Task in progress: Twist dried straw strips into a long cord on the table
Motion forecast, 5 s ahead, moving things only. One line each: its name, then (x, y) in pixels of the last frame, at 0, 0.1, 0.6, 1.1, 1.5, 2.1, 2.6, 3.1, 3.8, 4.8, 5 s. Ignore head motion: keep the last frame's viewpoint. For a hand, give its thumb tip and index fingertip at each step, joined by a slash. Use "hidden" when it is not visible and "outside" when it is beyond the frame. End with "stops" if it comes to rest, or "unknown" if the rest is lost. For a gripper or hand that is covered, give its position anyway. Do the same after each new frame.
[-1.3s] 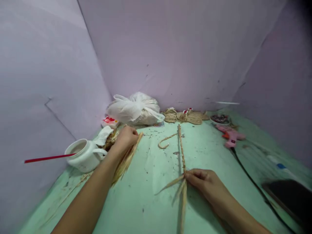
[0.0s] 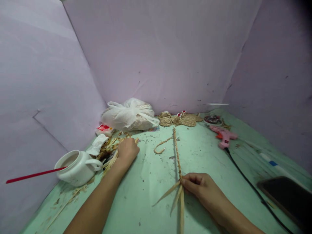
dried straw strip: hidden hidden hidden hidden (129, 159) (158, 169) (161, 197) (156, 207) (159, 197) (173, 222) (165, 212)
left hand: (134, 146)/(133, 147) (132, 146)/(133, 147) (134, 141)/(133, 146) (138, 149)/(140, 151) (138, 149)/(140, 149) (149, 170)/(153, 172) (173, 186)/(172, 191) (172, 187)/(172, 189) (169, 185)/(169, 188) (182, 185)/(177, 189) (183, 184)/(174, 183)

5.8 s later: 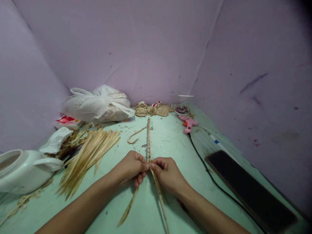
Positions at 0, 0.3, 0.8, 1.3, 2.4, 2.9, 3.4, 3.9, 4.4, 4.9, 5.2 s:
left hand: (154, 167)/(147, 172) (151, 169)/(146, 173) (149, 172)/(149, 175) (152, 170)/(151, 174) (147, 172)/(147, 175) (149, 173)/(147, 176) (147, 173)/(148, 176) (148, 172)/(150, 179) (152, 196)/(159, 189) (153, 166)/(153, 174) (152, 174)/(148, 182)
right hand: (149, 164)/(148, 173) (152, 164)/(151, 173) (156, 169)/(157, 178) (156, 185)/(151, 182) (145, 175)/(145, 180) (150, 178)/(152, 187) (152, 183)/(155, 191) (146, 170)/(151, 180) (146, 170)/(144, 172) (147, 171)/(153, 179) (151, 174)/(152, 182)

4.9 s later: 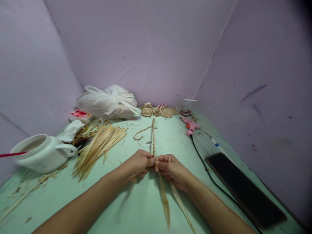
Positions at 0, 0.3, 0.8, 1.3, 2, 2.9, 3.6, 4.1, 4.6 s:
left hand: (157, 159)/(157, 167) (155, 166)/(152, 172) (153, 169)/(151, 173) (152, 169)/(151, 172) (150, 166)/(148, 174) (154, 172)/(152, 175) (153, 172)/(151, 176) (152, 171)/(147, 178) unknown
right hand: (152, 162)/(157, 170) (155, 166)/(155, 173) (162, 177)/(159, 178) (147, 188)/(149, 190) (155, 164)/(157, 170) (155, 169)/(155, 175) (155, 186)/(152, 184) (152, 170)/(154, 176) (151, 166)/(150, 170)

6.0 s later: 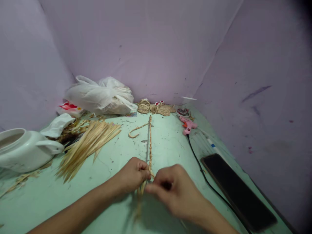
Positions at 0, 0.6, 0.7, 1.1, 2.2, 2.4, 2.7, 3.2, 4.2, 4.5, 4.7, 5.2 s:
left hand: (149, 176)/(146, 180) (152, 175)/(152, 183) (152, 175)/(152, 183) (147, 174)/(139, 182) (148, 177)/(144, 182) (145, 176)/(141, 179) (146, 178)/(140, 179) (150, 178)/(143, 181) (147, 219)/(153, 200) (149, 169)/(146, 174) (152, 174)/(148, 180) (145, 180)/(142, 184)
right hand: (152, 180)/(153, 188) (148, 165)/(151, 170) (148, 165)/(150, 170) (147, 170)/(152, 177) (150, 172)/(151, 176) (154, 172)/(153, 176) (155, 178)/(155, 186) (152, 181)/(149, 185) (145, 171)/(146, 176) (145, 170)/(149, 177) (145, 171)/(149, 177) (156, 185)/(154, 189)

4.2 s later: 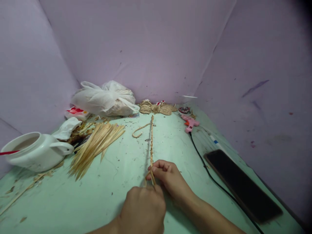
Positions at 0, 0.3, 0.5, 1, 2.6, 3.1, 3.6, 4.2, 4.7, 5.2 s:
left hand: (154, 213)/(159, 196) (153, 165)/(151, 171) (157, 171)/(154, 177) (151, 177)/(147, 180) (154, 207)/(156, 199) (156, 174)/(157, 180) (151, 180)/(146, 181) (154, 179)/(150, 184) (147, 184)/(147, 190) (150, 169)/(150, 175)
right hand: (150, 168)/(152, 173) (150, 167)/(154, 174) (150, 168)/(154, 174) (161, 182)/(160, 186) (151, 173)/(153, 176) (151, 174)/(154, 176) (160, 189)/(158, 189) (160, 168)/(160, 173) (153, 176)/(155, 180) (150, 174)/(154, 178)

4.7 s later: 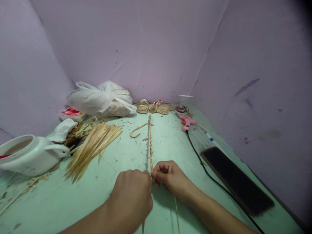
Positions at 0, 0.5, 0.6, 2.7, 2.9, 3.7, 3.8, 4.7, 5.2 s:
braided straw cord: (151, 150) (151, 149) (150, 150) (160, 140) (147, 137) (140, 131) (141, 133) (141, 127) (145, 128)
left hand: (146, 183)/(146, 188) (149, 168)/(148, 174) (153, 169)/(155, 173) unknown
right hand: (151, 175)/(153, 178) (149, 173)/(152, 177) (149, 173)/(153, 175) (149, 116)/(150, 114) (145, 113)/(148, 111) (143, 124)/(143, 123) (144, 124)/(143, 125) (148, 124)/(145, 121) (147, 131)/(147, 127)

